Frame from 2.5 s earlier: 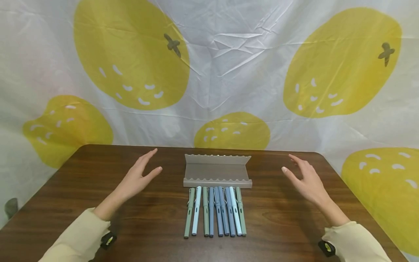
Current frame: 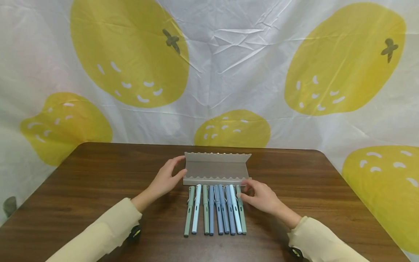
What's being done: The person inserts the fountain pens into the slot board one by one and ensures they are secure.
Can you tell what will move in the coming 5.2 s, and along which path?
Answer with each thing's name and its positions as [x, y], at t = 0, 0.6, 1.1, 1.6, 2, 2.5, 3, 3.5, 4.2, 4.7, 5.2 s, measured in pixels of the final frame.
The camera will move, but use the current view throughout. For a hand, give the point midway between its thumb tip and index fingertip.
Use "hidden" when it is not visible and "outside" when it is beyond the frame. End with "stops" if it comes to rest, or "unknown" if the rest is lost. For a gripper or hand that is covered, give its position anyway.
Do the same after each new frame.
green fountain pen: [241, 210] [247, 210] [249, 211] [252, 210] [252, 207] [250, 197] [251, 186] [252, 180] [254, 171] [255, 165] [253, 159]
left hand: [189, 161] [190, 153] stops
right hand: [240, 187] [238, 189] [240, 189] [240, 190] [242, 185] [244, 174] [247, 166] [250, 161] [253, 152] [254, 146] [254, 141]

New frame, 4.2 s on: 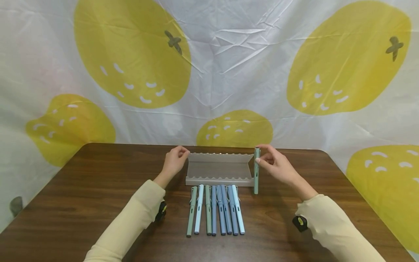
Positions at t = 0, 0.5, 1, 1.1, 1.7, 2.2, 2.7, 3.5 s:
green fountain pen: [257, 171] [258, 165] [256, 159] [255, 158] [252, 160] stops
right hand: [255, 152] [256, 147] [256, 141] [256, 140] [253, 144] [251, 147] stops

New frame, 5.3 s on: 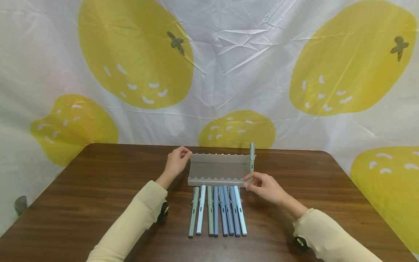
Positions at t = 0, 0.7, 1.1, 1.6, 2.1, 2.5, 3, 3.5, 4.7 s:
pale blue fountain pen: [240, 210] [240, 210] [246, 212] [251, 216] [251, 216] [254, 217] [253, 213] [253, 201] [251, 174]
right hand: [245, 180] [238, 188] [239, 190] [242, 191] [240, 193] [241, 193] [241, 189] [243, 176] [246, 153]

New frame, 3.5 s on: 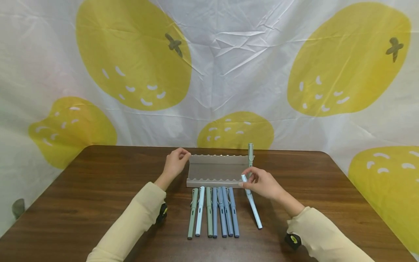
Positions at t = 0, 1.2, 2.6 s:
pale blue fountain pen: [252, 202] [250, 175] hidden
right hand: [242, 177] [244, 153] unknown

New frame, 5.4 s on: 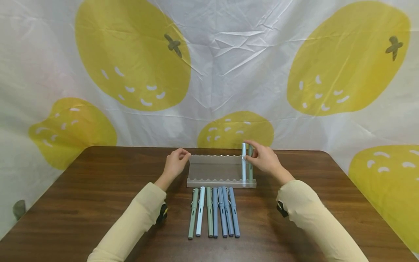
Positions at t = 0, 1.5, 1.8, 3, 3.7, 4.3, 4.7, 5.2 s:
slate blue fountain pen: [234, 212] [234, 212] [234, 212] [235, 212] [246, 216] [248, 216] [248, 210] [243, 198]
right hand: [244, 148] [240, 172] [238, 177] [230, 190] [237, 193] [237, 192] [238, 186] [237, 175]

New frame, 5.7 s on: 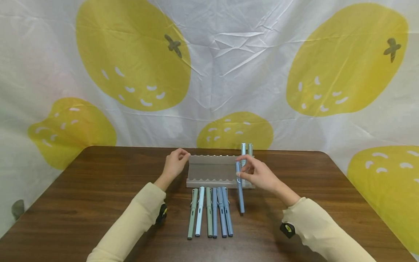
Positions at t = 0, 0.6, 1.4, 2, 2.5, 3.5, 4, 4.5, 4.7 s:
slate blue fountain pen: [240, 187] [241, 174] [241, 160] [240, 164] stops
right hand: [237, 165] [239, 155] [243, 144] [241, 149] [240, 149] stops

